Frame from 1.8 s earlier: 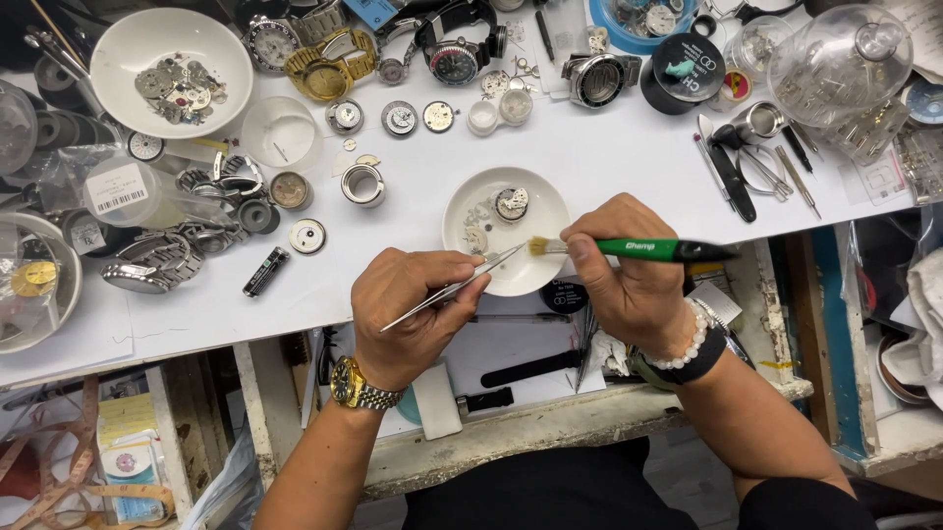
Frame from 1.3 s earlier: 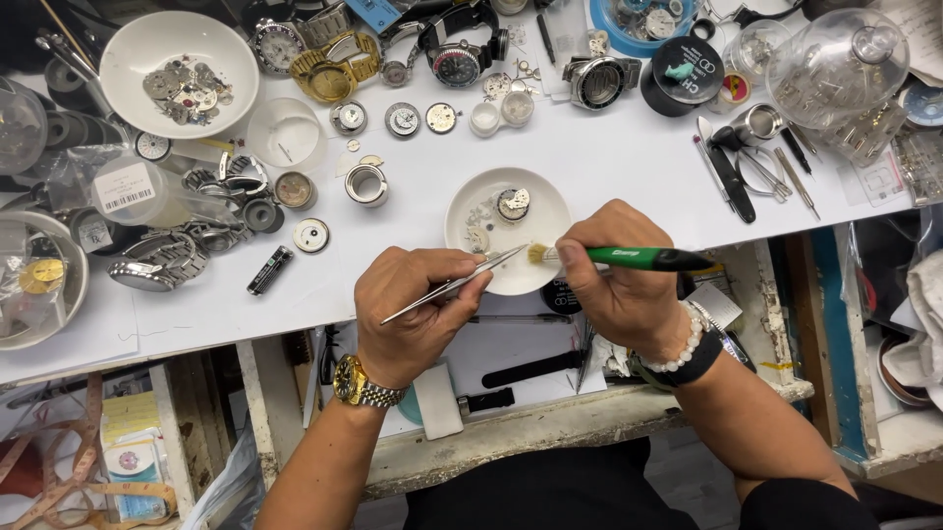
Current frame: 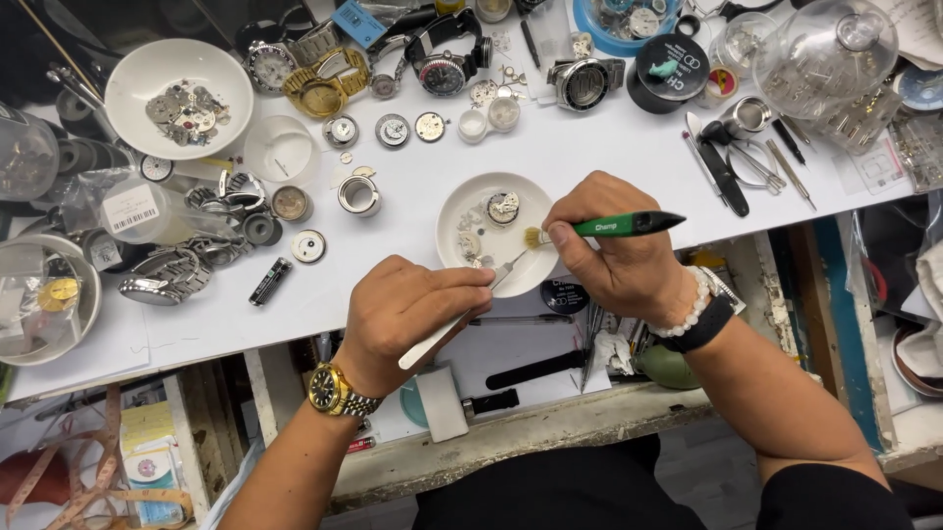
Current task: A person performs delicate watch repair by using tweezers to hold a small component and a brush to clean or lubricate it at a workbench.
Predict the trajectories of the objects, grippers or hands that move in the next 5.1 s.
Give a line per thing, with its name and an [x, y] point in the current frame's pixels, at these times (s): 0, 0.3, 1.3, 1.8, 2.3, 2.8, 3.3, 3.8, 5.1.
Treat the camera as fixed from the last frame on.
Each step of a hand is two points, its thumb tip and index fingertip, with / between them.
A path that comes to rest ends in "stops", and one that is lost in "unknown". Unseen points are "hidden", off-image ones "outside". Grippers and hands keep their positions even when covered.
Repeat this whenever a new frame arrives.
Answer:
metal tweezers: [463, 311] [468, 309] [429, 218] [430, 214] [430, 217] [431, 221] [415, 237] [437, 275] [433, 278]
green-handled brush: [607, 227] [613, 211] [626, 246] [596, 245] [595, 249] [606, 235] [662, 220] [634, 227] [604, 271]
left hand: [484, 299]/[486, 295] [489, 301]/[492, 294] [461, 230]/[433, 200] [463, 223]/[435, 213] [461, 224]/[433, 214] [463, 226]/[433, 217] [451, 236]/[424, 225] [470, 273]/[454, 256] [463, 266]/[451, 263]
right hand: [557, 223]/[549, 231] [564, 209]/[550, 220] [567, 237]/[556, 237] [540, 239]/[541, 248] [541, 238]/[542, 245] [553, 228]/[550, 237] [605, 208]/[584, 212] [576, 217]/[562, 219] [552, 251]/[538, 249]

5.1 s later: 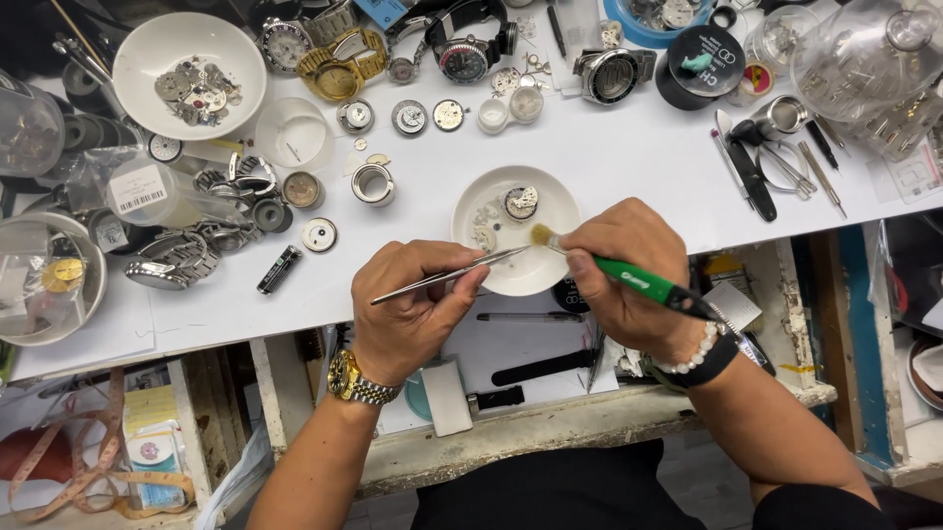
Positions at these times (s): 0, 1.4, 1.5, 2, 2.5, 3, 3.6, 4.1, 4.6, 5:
green-handled brush: [628, 275] [604, 299] [613, 286] [599, 308] [594, 317] [600, 317] [600, 312] [622, 299] [602, 308] [602, 316]
right hand: [574, 251]/[559, 248] [549, 271]/[543, 265] [562, 266]/[551, 267] [549, 278]/[543, 269] [545, 284]/[541, 274] [552, 283]/[542, 269] [553, 279]/[545, 264] [576, 266]/[562, 251] [558, 276]/[549, 265] [555, 283]/[545, 271]

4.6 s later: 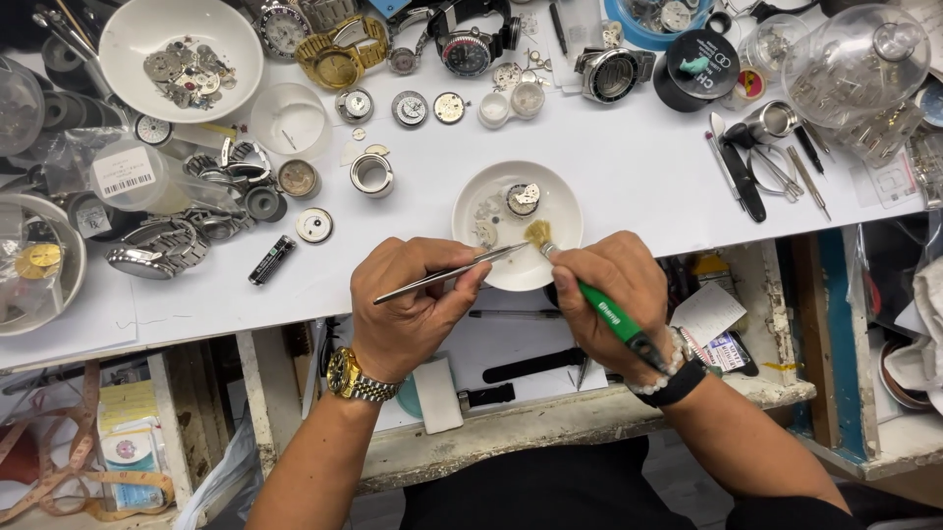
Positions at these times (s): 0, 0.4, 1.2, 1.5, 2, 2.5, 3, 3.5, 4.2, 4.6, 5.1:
metal tweezers: [449, 274] [449, 275] [449, 274] [448, 271] [446, 261] [446, 268] [449, 264] [441, 257] [425, 275] [454, 264] [455, 263]
green-handled brush: [601, 303] [602, 310] [608, 304] [661, 266] [657, 219] [606, 219] [612, 228] [633, 225] [646, 218] [680, 218] [661, 228]
left hand: [483, 260]/[470, 257] [482, 262]/[470, 259] [481, 262]/[468, 259] [479, 263]/[467, 254] [477, 262]/[469, 246] [476, 258]/[467, 251] [481, 255]/[472, 249] [477, 254]/[463, 240] [459, 273]/[450, 261] [486, 260]/[477, 245] [491, 256]/[480, 243]
right hand: [558, 270]/[549, 260] [555, 278]/[545, 265] [561, 271]/[552, 260] [617, 239]/[591, 231] [597, 210]/[580, 221] [553, 219]/[545, 230] [556, 222]/[550, 230] [579, 215]/[567, 223] [588, 206]/[570, 210] [624, 199]/[596, 201] [601, 209]/[583, 208]

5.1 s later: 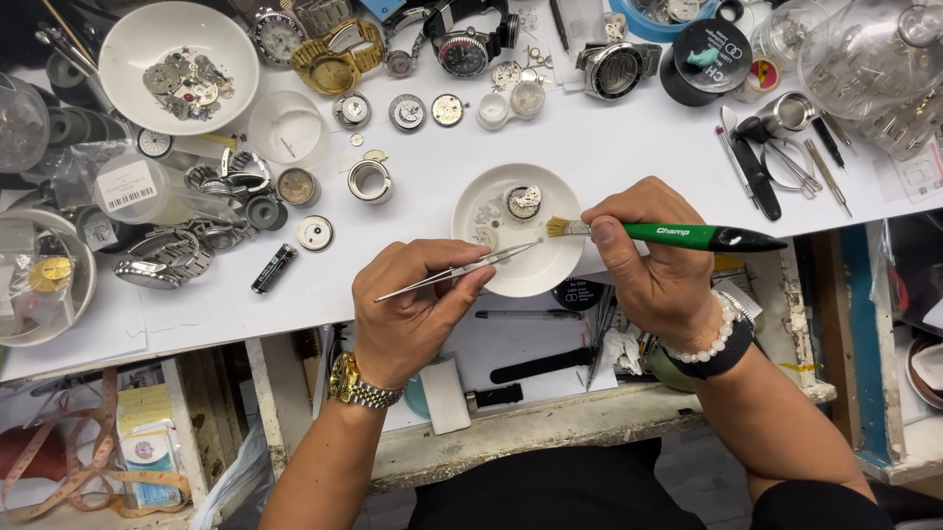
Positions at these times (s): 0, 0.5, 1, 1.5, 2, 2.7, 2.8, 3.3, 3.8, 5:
green-handled brush: [666, 234] [614, 215] [598, 213] [603, 209] [605, 214] [599, 216] [605, 220] [638, 259] [631, 264] [678, 238]
right hand: [602, 215]/[585, 213] [559, 212]/[549, 224] [545, 220]/[535, 225] [547, 217]/[541, 224] [552, 216]/[544, 224] [555, 217]/[544, 218] [558, 226]/[547, 227] [581, 246]/[567, 245] [578, 251]/[564, 255] [623, 223]/[594, 230]

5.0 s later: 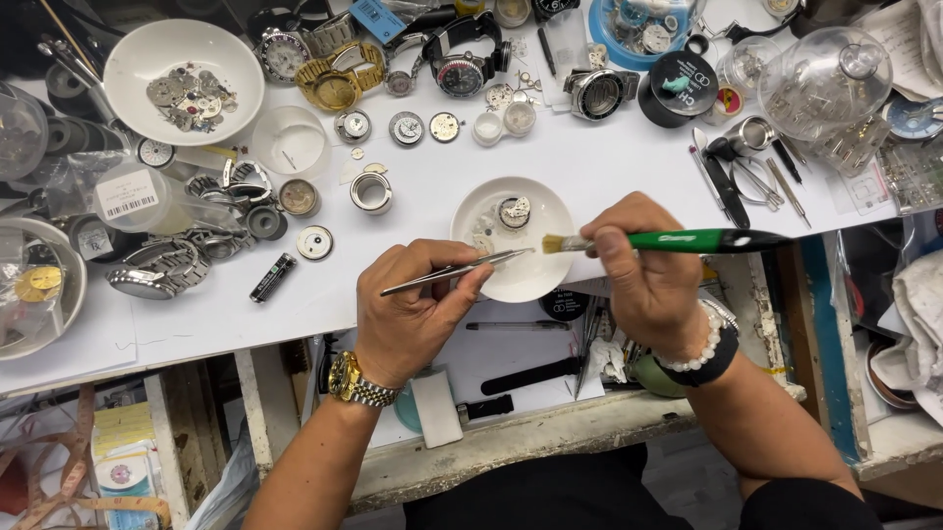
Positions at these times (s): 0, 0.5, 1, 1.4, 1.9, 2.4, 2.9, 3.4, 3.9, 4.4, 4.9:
green-handled brush: [665, 241] [663, 249] [621, 274] [625, 274] [626, 271] [626, 268] [660, 258] [674, 263] [632, 270] [628, 267] [620, 271]
right hand: [614, 228]/[586, 236] [597, 232]/[596, 219] [580, 255]/[561, 248] [584, 264]/[564, 265] [582, 253]/[565, 256] [585, 251]/[567, 252] [622, 237]/[592, 239] [625, 237]/[611, 234] [581, 248]/[568, 247] [580, 251]/[567, 256] [572, 256]/[562, 257]

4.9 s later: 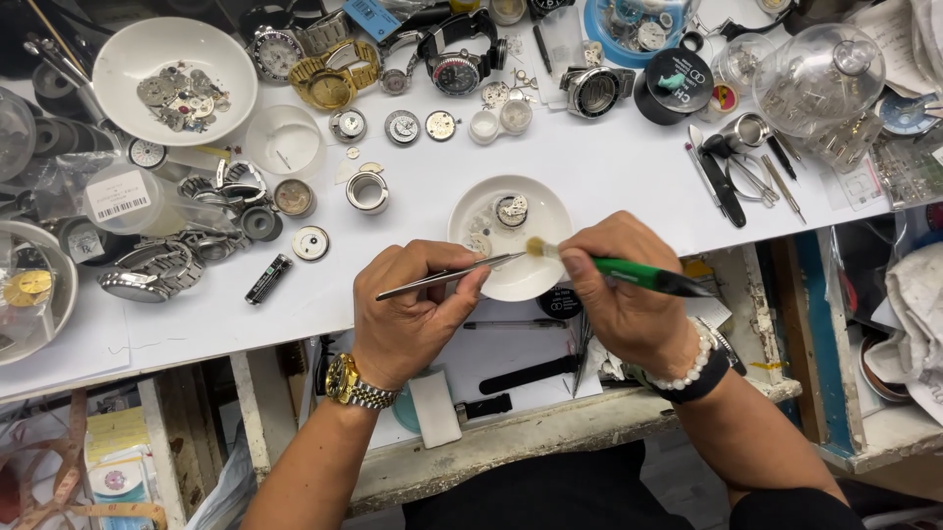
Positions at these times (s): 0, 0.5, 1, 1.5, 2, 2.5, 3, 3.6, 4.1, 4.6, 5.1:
green-handled brush: [619, 269] [614, 267] [614, 270] [626, 266] [624, 283] [624, 259] [601, 264] [621, 260] [620, 261] [607, 261] [618, 260]
right hand: [570, 254]/[561, 255] [563, 251]/[556, 260] [570, 256]/[559, 265] [576, 241]/[566, 240] [570, 260]/[558, 261] [572, 239]/[562, 232] [551, 249]/[540, 251] [569, 247]/[560, 259] stops

